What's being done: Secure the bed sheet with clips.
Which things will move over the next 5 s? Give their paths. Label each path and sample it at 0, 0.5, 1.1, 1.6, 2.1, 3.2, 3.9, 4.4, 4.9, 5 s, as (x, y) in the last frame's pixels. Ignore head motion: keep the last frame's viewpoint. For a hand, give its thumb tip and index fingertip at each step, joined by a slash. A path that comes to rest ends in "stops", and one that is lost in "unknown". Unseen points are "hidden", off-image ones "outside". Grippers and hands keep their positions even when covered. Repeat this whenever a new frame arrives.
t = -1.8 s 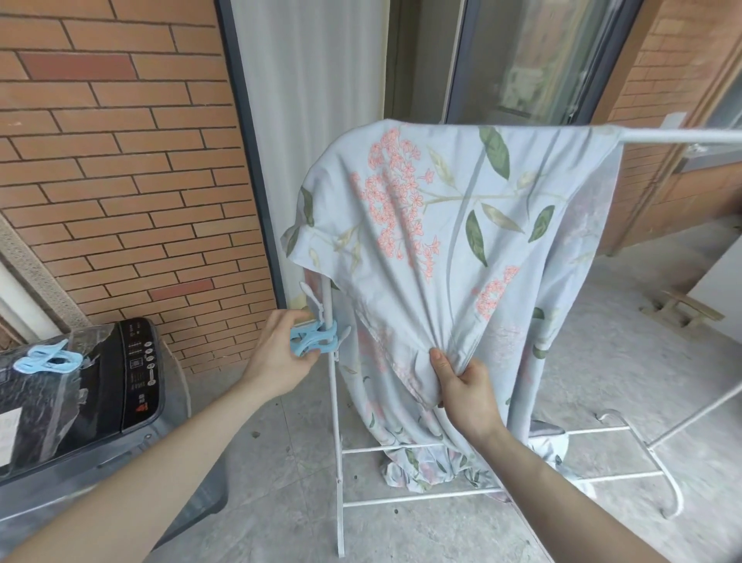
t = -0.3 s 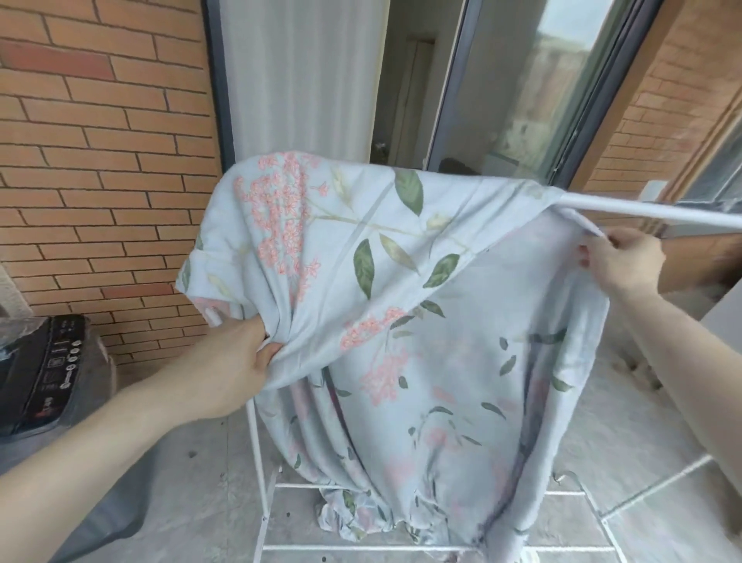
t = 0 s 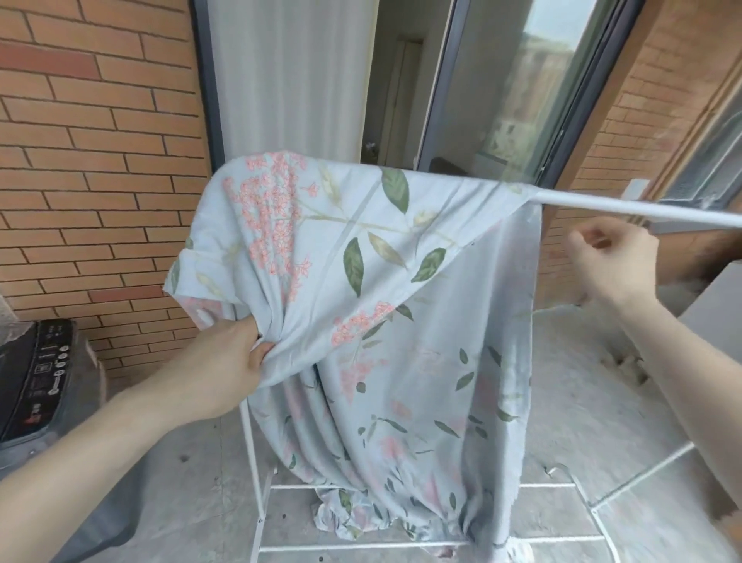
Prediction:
floral bed sheet: (388, 325) (367, 317) (371, 324) (397, 283) (416, 292) (517, 143) (526, 193) (529, 161) (707, 90) (733, 102)
left hand: (267, 340)/(258, 352) (257, 340)/(237, 353) (255, 332)/(229, 347) (268, 292)/(220, 287) (529, 45)/(534, 20) outside outside outside outside outside
right hand: (572, 233)/(566, 244) (499, 194)/(499, 206) (485, 180)/(507, 188) outside outside outside (668, 132)/(684, 134) outside outside outside

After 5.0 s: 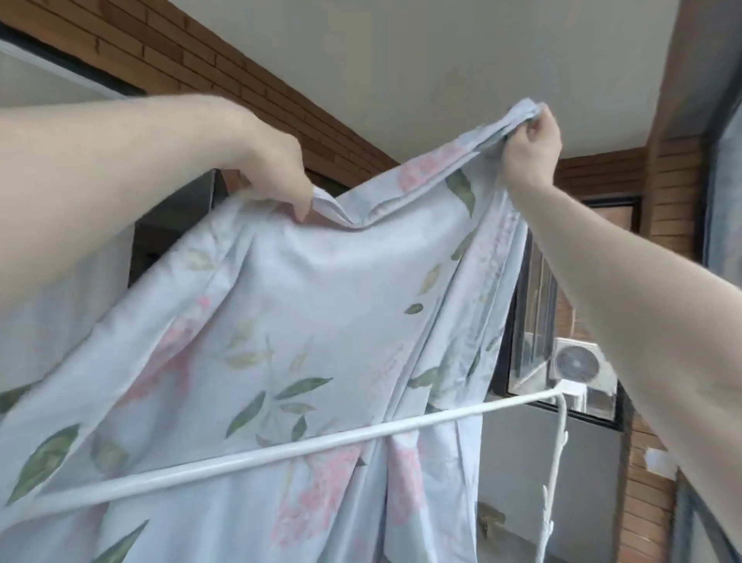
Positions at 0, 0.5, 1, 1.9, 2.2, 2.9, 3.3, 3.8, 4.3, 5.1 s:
floral bed sheet: (301, 354) (363, 394) (358, 391) (452, 393) (496, 385) (519, 411) (528, 412) (512, 436) (492, 468) (479, 510)
left hand: (298, 212)/(282, 203) (441, 195)/(426, 187) (424, 200)/(417, 194) (496, 310)/(482, 289) (509, 300)/(504, 295) (526, 314)/(529, 321) (514, 307)/(521, 310) unknown
right hand: (525, 122)/(516, 121) (479, 172)/(498, 190) (448, 386)/(463, 394) (535, 273)/(529, 269) (539, 290)/(548, 289) (570, 380)/(573, 376) (596, 340)/(590, 331) unknown

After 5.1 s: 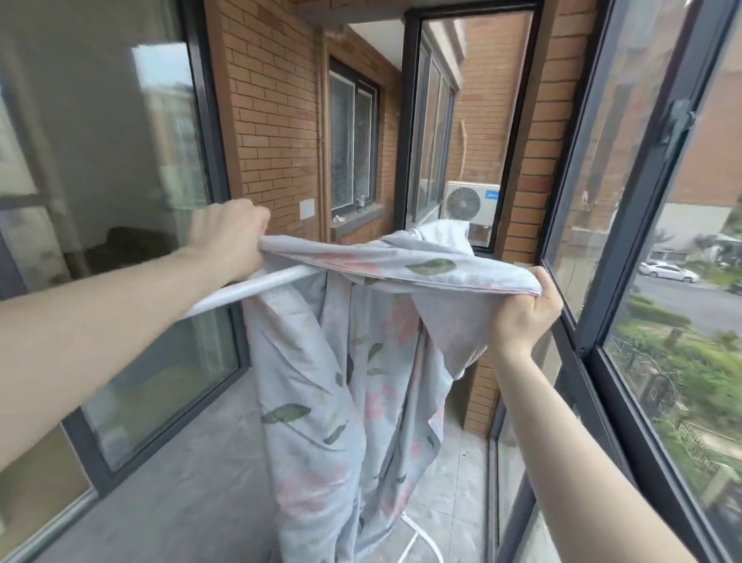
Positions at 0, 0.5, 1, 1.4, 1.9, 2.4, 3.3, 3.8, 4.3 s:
floral bed sheet: (359, 360) (267, 297) outside outside outside outside hidden outside hidden
right hand: (514, 291)/(502, 282) (489, 334)/(472, 317) (371, 308)/(349, 335) (581, 524)/(548, 558) outside outside outside outside unknown

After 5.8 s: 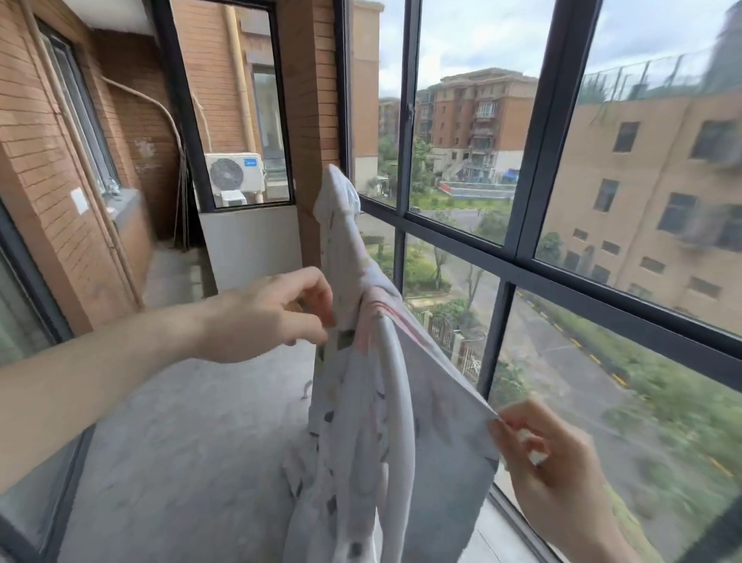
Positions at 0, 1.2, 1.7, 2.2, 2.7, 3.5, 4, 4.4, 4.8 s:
floral bed sheet: (377, 406) (316, 446) (270, 428) (312, 439) (323, 433) (269, 352) (265, 344) (281, 292) (290, 269)
left hand: (336, 340)/(333, 317) (319, 298)/(349, 279) (337, 281)/(360, 286) (385, 279)/(335, 290) (382, 258)/(333, 264) (331, 218)/(344, 225) (341, 225)/(323, 246) (319, 209)/(335, 217) (319, 190)/(333, 186)
right hand: (492, 425)/(494, 439) (445, 516)/(433, 498) (390, 414)/(376, 443) (423, 516)/(434, 536) outside (325, 265)/(326, 316) (314, 261)/(326, 283) (325, 218)/(330, 249) (329, 215)/(322, 251)

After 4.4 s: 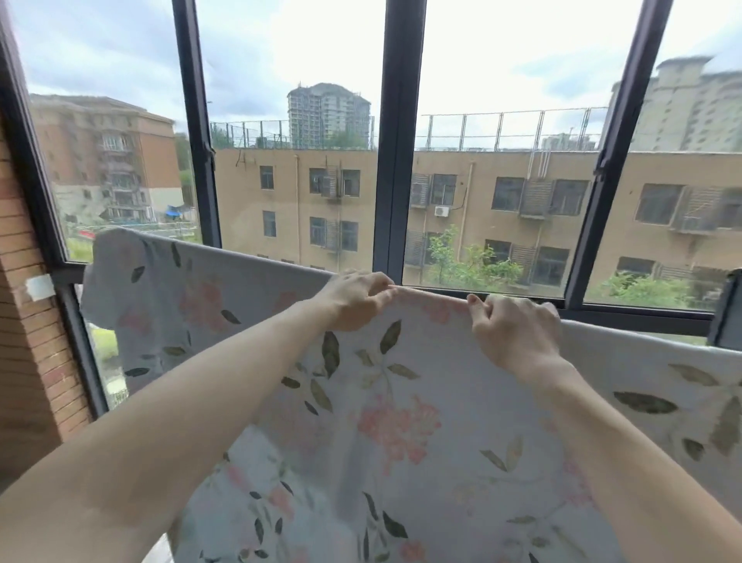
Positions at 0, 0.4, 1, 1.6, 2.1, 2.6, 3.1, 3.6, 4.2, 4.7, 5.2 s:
floral bed sheet: (388, 424) (328, 392) (246, 348) (201, 328) (187, 325) (144, 347) (55, 367) outside outside outside outside
left hand: (395, 289)/(393, 293) (255, 265)/(257, 256) (257, 260)/(265, 261) (170, 239)/(172, 244) (166, 238)/(155, 242) (140, 246)/(127, 252) (63, 258)/(52, 263) (21, 256)/(10, 267) outside/(9, 331) outside outside/(2, 443)
right hand: (477, 295)/(489, 327) (486, 290)/(490, 334) (298, 257)/(296, 255) (281, 247)/(286, 276) (306, 243)/(312, 267) (185, 229)/(190, 252) (131, 247)/(137, 277) (65, 251)/(75, 268) (23, 263)/(47, 248) (36, 244)/(57, 264) (39, 245)/(60, 266)

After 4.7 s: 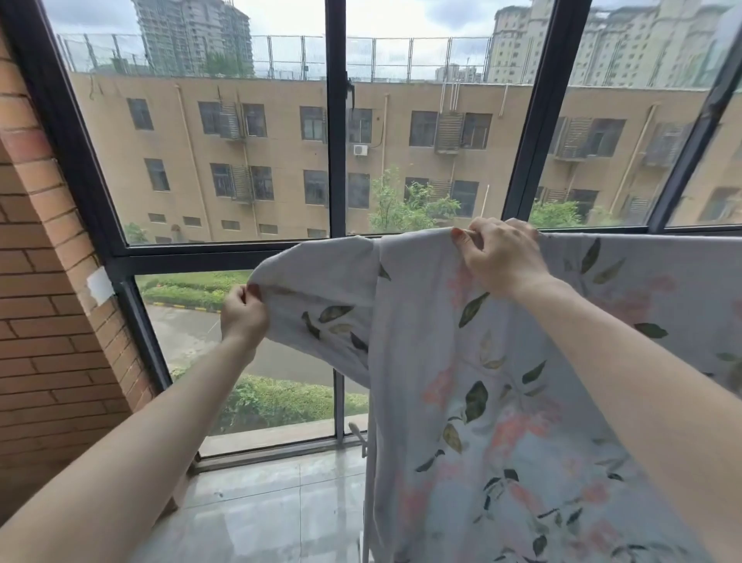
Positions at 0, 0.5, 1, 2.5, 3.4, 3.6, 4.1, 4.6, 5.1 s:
floral bed sheet: (522, 400) (522, 410) (525, 420) (545, 420) (488, 415) (489, 396) (443, 365) (445, 370) (506, 367)
left hand: (256, 281)/(265, 297) (365, 485)/(371, 471) (412, 403)/(408, 405) (420, 367)/(436, 365) (304, 332)/(299, 315) (388, 276)/(387, 259) (416, 284)/(384, 288) (475, 293)/(433, 284) (503, 364)/(454, 338)
right hand: (459, 224)/(471, 247) (458, 226)/(473, 250) (458, 228)/(474, 249) (461, 229)/(476, 249) (457, 226)/(475, 257) (462, 222)/(480, 258) (494, 224)/(508, 253) (582, 228)/(594, 265) (629, 284)/(623, 294)

